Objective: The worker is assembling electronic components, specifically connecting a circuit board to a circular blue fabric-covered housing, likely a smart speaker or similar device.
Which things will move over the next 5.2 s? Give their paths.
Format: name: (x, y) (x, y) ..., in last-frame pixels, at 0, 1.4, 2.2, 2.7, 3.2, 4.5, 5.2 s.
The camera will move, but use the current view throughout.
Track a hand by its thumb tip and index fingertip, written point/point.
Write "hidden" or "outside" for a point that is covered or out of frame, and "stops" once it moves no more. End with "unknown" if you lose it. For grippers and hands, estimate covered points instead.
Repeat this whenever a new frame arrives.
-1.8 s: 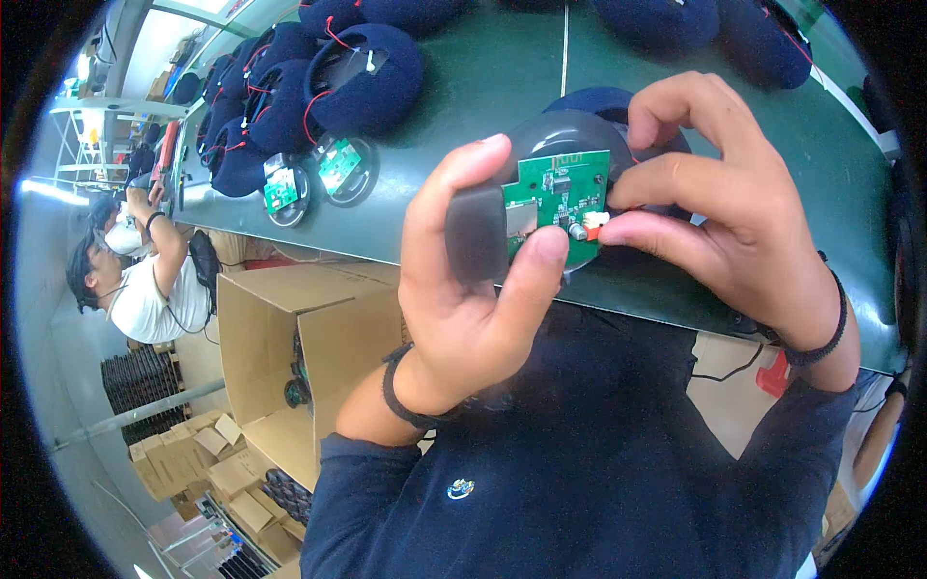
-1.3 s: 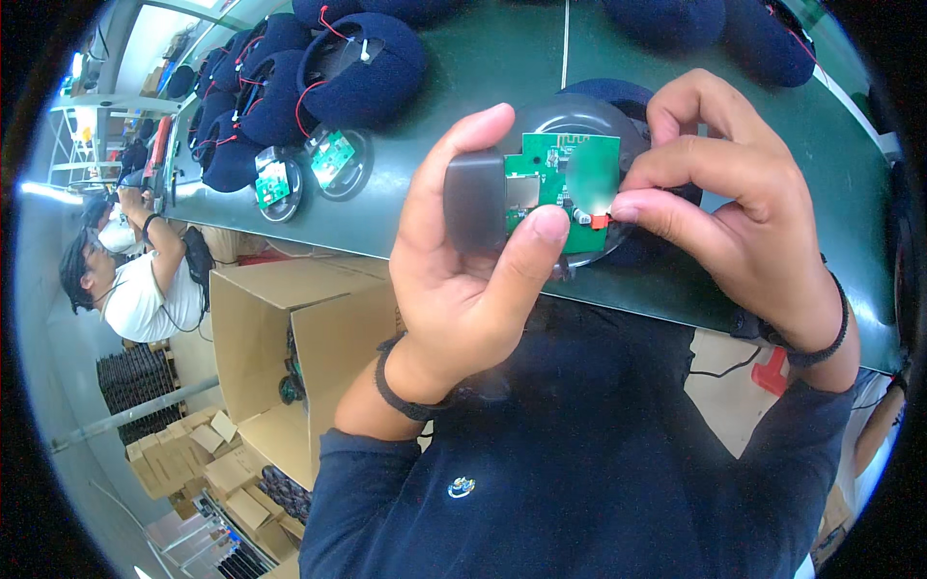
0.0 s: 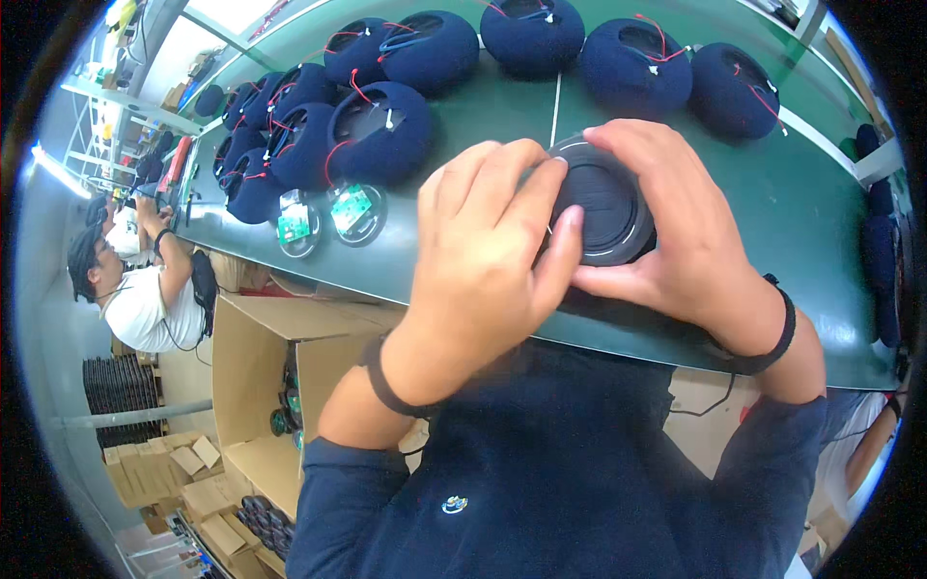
blue fabric speaker housing: hidden (566, 229) (801, 74) (809, 87) (825, 92) (813, 86) (814, 93)
round cover with green circuit board: (594, 203) (569, 224) (811, 62) (818, 73) (837, 81) (817, 72) (816, 81)
black round rubber pad: (597, 203) (439, 153) outside (762, 62) stops
left hand: (555, 220)/(555, 165) (394, 190)/(372, 174) outside outside (686, 214)/(681, 212) (681, 33)/(669, 29) (688, 40)/(680, 37)
right hand: (582, 259)/(588, 144) (588, 300)/(574, 174) (793, 68)/(815, 53) (801, 77)/(824, 68) (821, 77)/(845, 85) (799, 80)/(826, 71) (798, 89)/(828, 81)

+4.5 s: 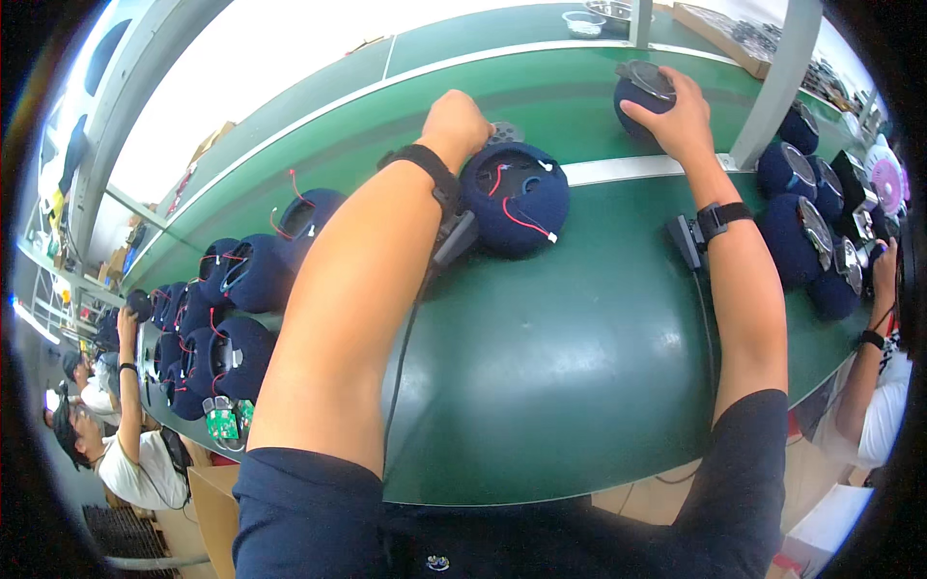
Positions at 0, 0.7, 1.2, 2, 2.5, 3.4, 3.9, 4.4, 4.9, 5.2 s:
blue fabric speaker housing: (645, 103) (651, 109) (652, 105) (625, 157) (625, 157) (625, 157) (625, 157) hidden hidden hidden
blue fabric speaker housing: (514, 198) (514, 198) (514, 198) (461, 368) (440, 376) (392, 400) stops
round cover with green circuit board: hidden hidden hidden hidden (218, 433) (228, 427) (293, 425) (311, 441) stops
left hand: (488, 133)/(474, 136) (501, 133)/(495, 133) (534, 121)/(519, 131) (415, 316)/(421, 273) (412, 489)/(412, 466) (238, 435)/(214, 429) (277, 426)/(274, 393) (343, 459)/(268, 414) (346, 458)/(258, 413) (344, 449)/(261, 402)
right hand: (629, 105)/(661, 69) (635, 115)/(669, 79) (636, 113)/(670, 76) (500, 417)/(478, 390) (420, 376)/(431, 352) (377, 413)/(365, 399) (371, 444)/(366, 435) (389, 443)/(377, 436) (396, 449)/(386, 440) (391, 445)/(377, 438)

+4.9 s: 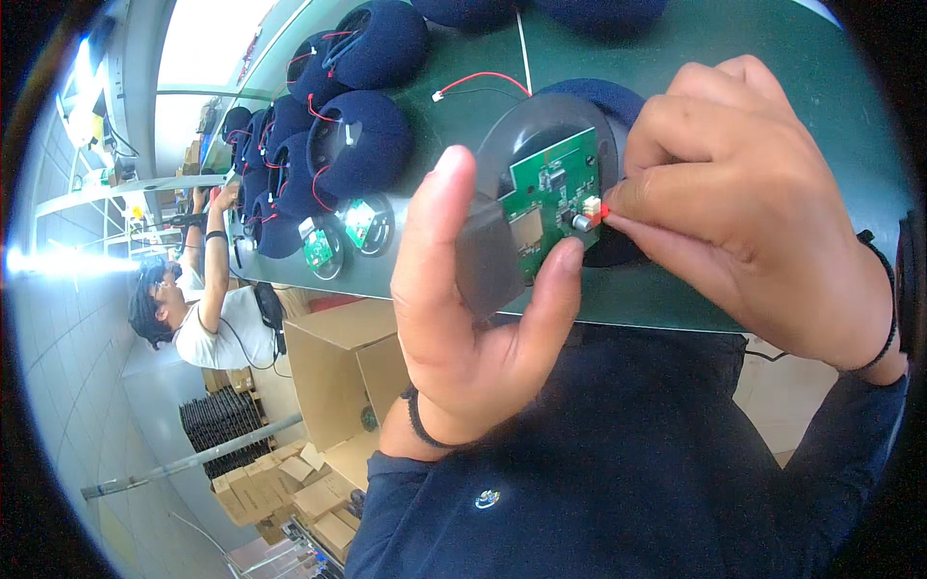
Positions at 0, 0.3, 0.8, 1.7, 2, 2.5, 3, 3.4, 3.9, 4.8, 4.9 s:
round cover with green circuit board: (543, 200) (540, 187) (531, 193) (500, 221) (484, 209) (490, 205) (491, 191) (515, 187) (499, 168) (572, 134) (565, 149)
left hand: (549, 250)/(397, 158) (546, 233)/(409, 127) (559, 244)/(416, 130) (527, 249)/(447, 173) (521, 236)/(427, 160) (525, 240)/(398, 162) (531, 230)/(388, 138) (553, 236)/(412, 131) (525, 214)/(370, 123) (475, 178)/(486, 100) (560, 194)/(529, 114)
right hand: (648, 229)/(642, 207) (644, 218)/(634, 198) (630, 220)/(631, 194) (570, 106)/(566, 123) (614, 187)/(602, 169) (621, 205)/(619, 184) (626, 198)/(615, 165) (621, 201)/(624, 180) (617, 93)/(594, 68) (617, 201)/(556, 24) (607, 199)/(550, 41)

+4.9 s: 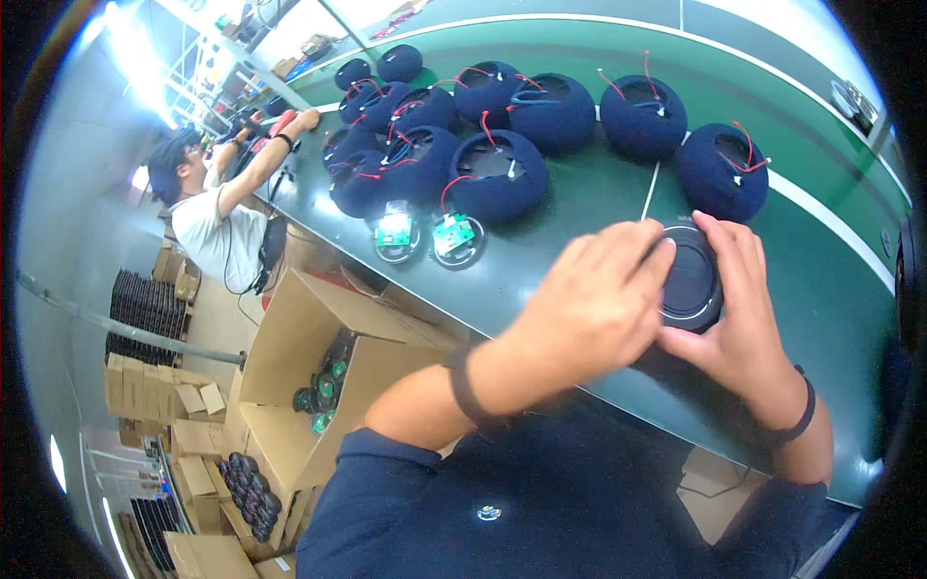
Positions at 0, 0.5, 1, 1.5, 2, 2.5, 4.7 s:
round cover with green circuit board: (678, 278) (682, 275) (689, 279) (694, 276) (693, 262) (694, 258) (866, 204)
black round rubber pad: (682, 278) (691, 274) (693, 277) (699, 278) (701, 260) (627, 288) (782, 179)
left hand: (652, 301)/(666, 247) (682, 233)/(670, 228) (681, 269)/(681, 239) (703, 253)/(694, 238) (678, 270)/(679, 215) (646, 288)/(618, 258) (442, 318)/(437, 319)
right hand: (668, 318)/(701, 216) (667, 306)/(708, 217) (667, 301)/(708, 221) (671, 303)/(711, 220) (674, 295)/(714, 209) (682, 302)/(718, 213) (729, 224)/(743, 176)

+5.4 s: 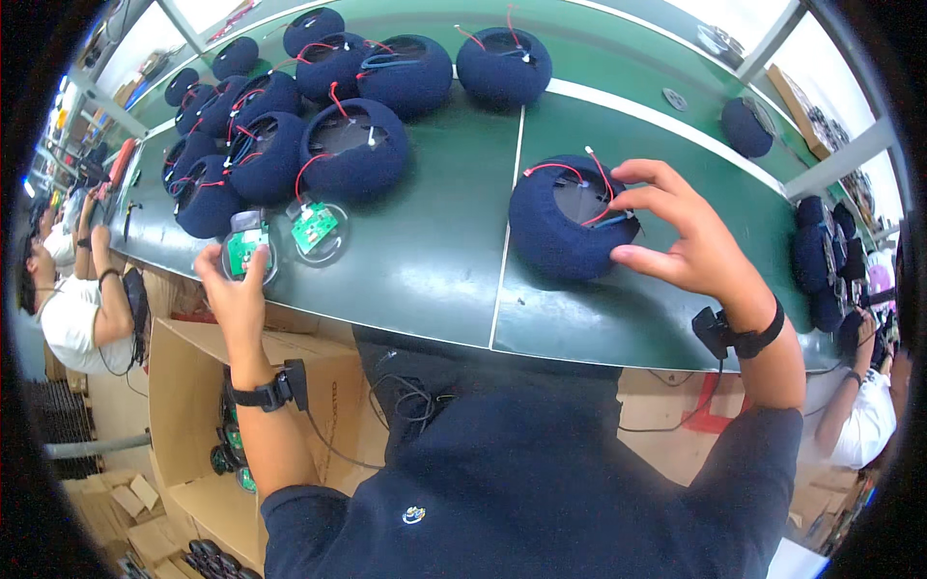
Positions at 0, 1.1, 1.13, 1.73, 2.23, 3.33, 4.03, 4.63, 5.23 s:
blue fabric speaker housing: (572, 217) (541, 235) (541, 235) (541, 235) (541, 235) (541, 235) (521, 243) (524, 245) (533, 252)
round cover with green circuit board: (248, 252) (433, 281) (427, 275) (436, 250) (513, 222) (539, 227) (604, 322) (596, 321) (501, 241)
left hand: (257, 250)/(220, 246) (396, 265)/(397, 232) (392, 260)/(392, 227) (384, 241)/(364, 192) (505, 253)/(456, 187) (518, 268)/(469, 205) (605, 384)/(638, 365) (598, 378)/(620, 367) (486, 251)/(439, 202)
right hand: (623, 255)/(616, 213) (621, 244)/(617, 206) (613, 239)/(609, 199) (580, 217)/(575, 208) (567, 245)/(561, 236) (621, 201)/(623, 213) (576, 262)/(543, 263) (548, 243)/(532, 239) (566, 167)/(552, 154)

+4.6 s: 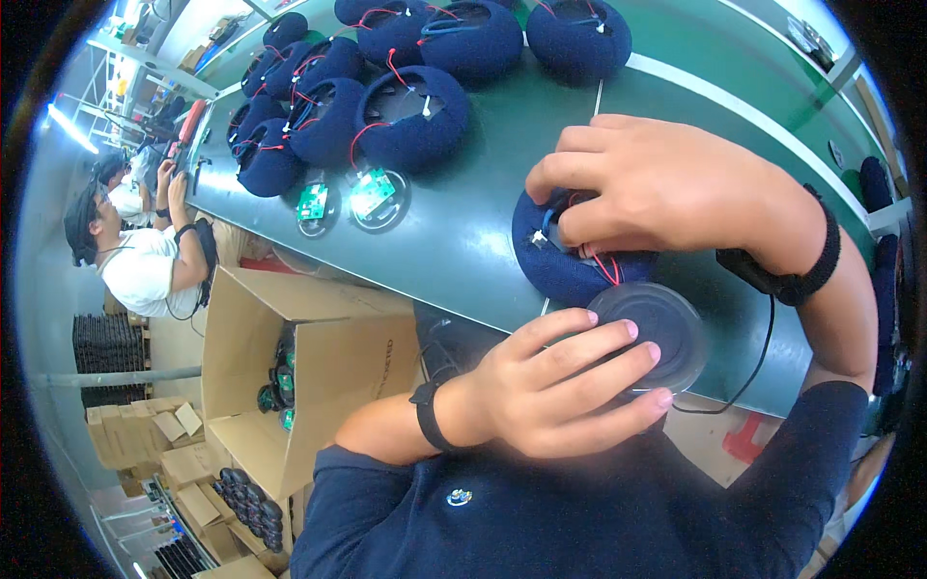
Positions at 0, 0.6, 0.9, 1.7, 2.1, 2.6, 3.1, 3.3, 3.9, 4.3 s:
round cover with green circuit board: (640, 339) (548, 233) (527, 225) (555, 227) (554, 222) (555, 220) (568, 217) (589, 219) (615, 210) (610, 232)
left hand: (627, 401)/(651, 397) (529, 243)/(486, 183) (519, 240)/(473, 183) (547, 252)/(488, 179) (543, 239)/(495, 178) (546, 236)/(503, 179) (558, 227)/(520, 171) (569, 251)/(552, 189) (574, 215)/(586, 159) (585, 176)/(570, 170)
right hand: (607, 240)/(589, 232) (632, 157)/(618, 140) (618, 217)/(592, 177) (614, 256)/(594, 150) (609, 233)/(605, 173) (608, 224)/(614, 179) (621, 198)/(654, 194) (660, 152)/(615, 122) (611, 273)/(641, 97) (592, 301)/(626, 131)

